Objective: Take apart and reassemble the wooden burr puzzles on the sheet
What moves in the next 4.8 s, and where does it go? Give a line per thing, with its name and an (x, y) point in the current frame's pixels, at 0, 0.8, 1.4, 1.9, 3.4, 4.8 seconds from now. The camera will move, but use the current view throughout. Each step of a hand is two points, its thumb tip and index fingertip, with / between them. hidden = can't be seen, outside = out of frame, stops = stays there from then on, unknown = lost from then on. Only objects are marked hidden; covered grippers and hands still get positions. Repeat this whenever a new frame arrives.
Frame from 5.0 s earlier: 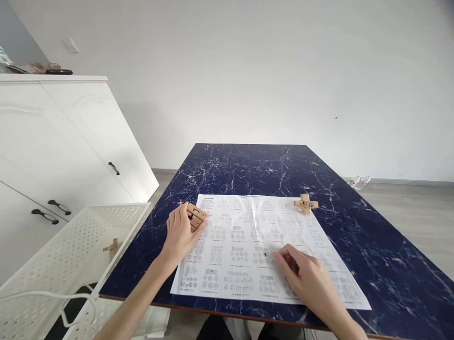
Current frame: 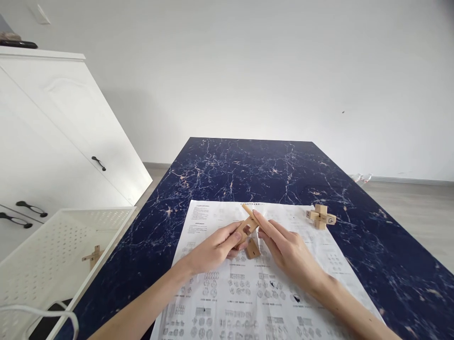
flat notched wooden piece marked 3: (245, 229) (249, 226) (256, 220) (256, 217) (237, 200) (237, 217)
flat slotted wooden piece marked 2: (253, 217) (247, 225) (248, 223) (247, 222) (233, 208) (240, 225)
flat notched wooden piece marked 1: (252, 246) (252, 246) (252, 246) (252, 246) (255, 238) (270, 225)
left hand: (247, 231)/(257, 237) (248, 232)/(251, 238) (251, 223)/(248, 238) (249, 223)/(250, 236) (232, 208)/(234, 221) (251, 230)/(247, 230)
right hand: (264, 235)/(253, 209) (259, 243)/(247, 216) (260, 238)/(250, 212) (258, 244)/(248, 218) (256, 244)/(260, 248) (270, 233)/(260, 236)

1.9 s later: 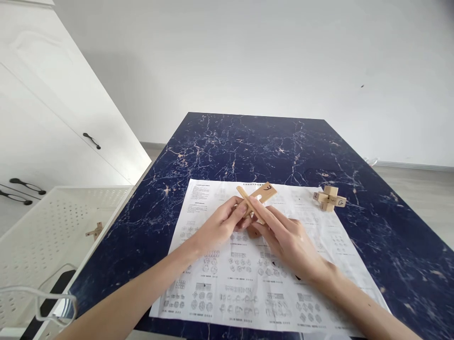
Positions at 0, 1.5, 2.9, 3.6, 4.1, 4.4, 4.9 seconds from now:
flat notched wooden piece marked 3: (259, 196) (239, 179) (237, 197) (241, 200) (241, 195) (239, 200) (240, 199)
flat slotted wooden piece marked 2: (248, 202) (233, 187) (241, 205) (247, 209) stops
flat notched wooden piece marked 1: (253, 230) (256, 218) (277, 205) (268, 205) (268, 203) (271, 207) (270, 207)
left hand: (251, 203)/(251, 216) (232, 187)/(234, 201) (252, 210)/(248, 210) (257, 211)/(252, 224) (257, 212)/(249, 227) (256, 213)/(249, 230) (260, 211)/(253, 231)
right hand: (260, 224)/(250, 198) (256, 224)/(261, 228) (275, 214)/(262, 217) (268, 214)/(259, 228) (265, 219)/(261, 234) (268, 224)/(265, 240) (266, 220)/(265, 239)

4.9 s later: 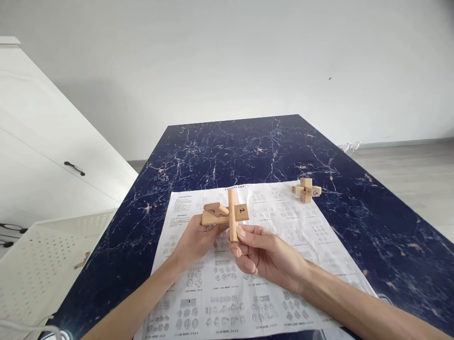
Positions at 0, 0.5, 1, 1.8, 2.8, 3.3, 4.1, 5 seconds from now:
flat notched wooden piece marked 3: (215, 209) (218, 206) (219, 209) (224, 207) (227, 211) (246, 201) (326, 210) (309, 210)
flat slotted wooden piece marked 2: (224, 216) (225, 214) (227, 215) (233, 217) (234, 218) (259, 205) (342, 221) (324, 215)
flat notched wooden piece marked 1: (232, 215) (233, 212) (230, 214) (229, 225) (231, 226) (254, 213) (332, 217) (318, 215)
left hand: (234, 218)/(231, 239) (229, 217)/(228, 208) (228, 219)/(234, 213) (236, 227)/(221, 200) (240, 235)/(226, 207) (236, 222)/(223, 199) (229, 232)/(229, 223) (168, 278)/(172, 268)
right hand: (235, 228)/(237, 247) (238, 226)/(240, 240) (235, 225)/(239, 240) (233, 231)/(235, 246) (237, 234)/(233, 249) (258, 223)/(272, 256) (339, 227)/(328, 240) (306, 247)/(295, 219)

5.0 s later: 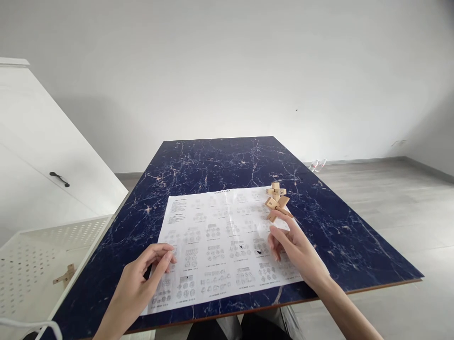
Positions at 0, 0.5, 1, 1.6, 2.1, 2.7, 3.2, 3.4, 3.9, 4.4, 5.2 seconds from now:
notched square wooden bar: (277, 191) (277, 191) (277, 191) (277, 191) (277, 191) (274, 191) (277, 172) (266, 188) (230, 229) (221, 221) (216, 218)
notched square wooden bar: (275, 193) (275, 193) (275, 193) (275, 193) (275, 193) (272, 192) (276, 173) (263, 187) (233, 226) (225, 218) (221, 216)
notched square wooden bar: (275, 187) (275, 187) (275, 187) (275, 187) (275, 187) (272, 187) (277, 169) (264, 183) (228, 225) (221, 216) (218, 218)
left hand: (173, 257)/(173, 255) (171, 252)/(170, 254) (167, 246)/(163, 251) (167, 244)/(164, 248) (167, 245)/(164, 247) (166, 246)/(165, 248) (164, 247)/(163, 249) (183, 248)/(180, 237) (240, 243)/(235, 209) (232, 234)/(226, 207) (228, 232)/(221, 205)
right hand: (271, 224)/(267, 211) (275, 231)/(271, 223) (268, 236)/(263, 241) (269, 240)/(263, 246) (304, 197)/(298, 200) (286, 193)/(277, 189) (289, 174)/(283, 170) (279, 189)/(271, 184) (238, 227)/(233, 223) (231, 220)/(227, 217) (228, 218)/(223, 214)

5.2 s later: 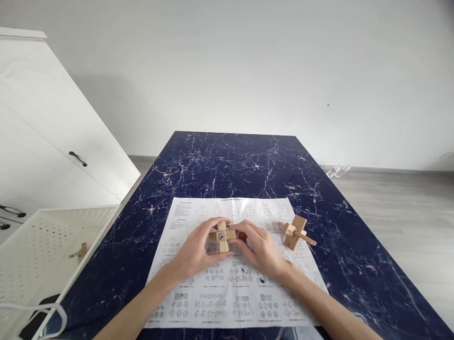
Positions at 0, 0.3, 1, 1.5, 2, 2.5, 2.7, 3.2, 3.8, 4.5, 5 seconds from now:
notched square wooden bar: (221, 236) (224, 242) (224, 242) (223, 236) (228, 241) (228, 242) (229, 242) (231, 244) (232, 246) (233, 237) (232, 230)
notched square wooden bar: (227, 235) (227, 238) (228, 238) (217, 238) (221, 246) (221, 247) (219, 247) (221, 248) (224, 246) (223, 240) (222, 236)
notched square wooden bar: (223, 237) (224, 239) (223, 239) (219, 238) (223, 243) (223, 245) (224, 245) (225, 249) (226, 256) (225, 251) (223, 243)
left hand: (233, 254)/(228, 221) (234, 257)/(231, 225) (233, 255)/(231, 224) (230, 249)/(225, 222) (232, 254)/(232, 228) (234, 256)/(233, 228) (235, 259)/(233, 229) (236, 264)/(234, 232) (236, 277)/(236, 235) (238, 269)/(236, 230) (234, 259)/(231, 221)
right hand: (234, 239)/(229, 232) (232, 242)/(230, 237) (234, 241)/(230, 237) (234, 243)/(231, 236) (231, 243)/(244, 253) (229, 242)/(241, 254) (230, 244)/(240, 255) (232, 247)/(242, 256) (234, 250)/(239, 255) (237, 240)/(240, 250) (232, 245)/(235, 250)

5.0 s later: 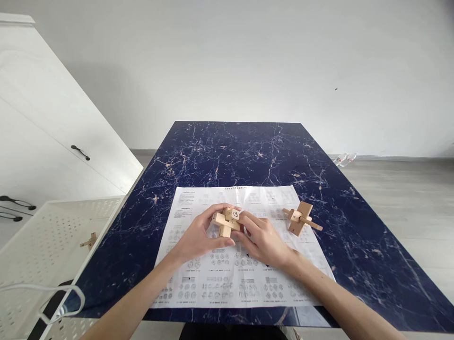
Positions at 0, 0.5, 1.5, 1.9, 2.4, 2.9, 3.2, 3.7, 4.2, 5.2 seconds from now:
notched square wooden bar: (235, 216) (242, 202) (239, 204) (239, 204) (239, 204) (232, 212) (230, 217) (227, 217) (224, 219) (175, 199)
notched square wooden bar: (225, 222) (220, 210) (233, 221) (230, 226) (250, 196) (236, 206) (234, 211) (234, 214) (223, 211) (179, 195)
notched square wooden bar: (226, 229) (220, 221) (229, 234) (226, 221) (219, 218) (219, 217) (219, 217) (220, 218) (221, 226) (171, 203)
left hand: (237, 243)/(234, 207) (231, 226)/(226, 202) (241, 246)/(237, 215) (237, 236)/(230, 210) (231, 228)/(221, 206) (232, 228)/(219, 205) (231, 226)/(219, 205) (233, 232)/(221, 210) (234, 232)/(226, 207) (187, 202)/(174, 193)
right hand: (235, 230)/(238, 235) (247, 213)/(246, 214) (236, 223)/(235, 224) (239, 222)/(242, 233) (255, 199)/(252, 191) (243, 208)/(235, 201) (239, 216)/(232, 210) (238, 224)/(229, 217) stops

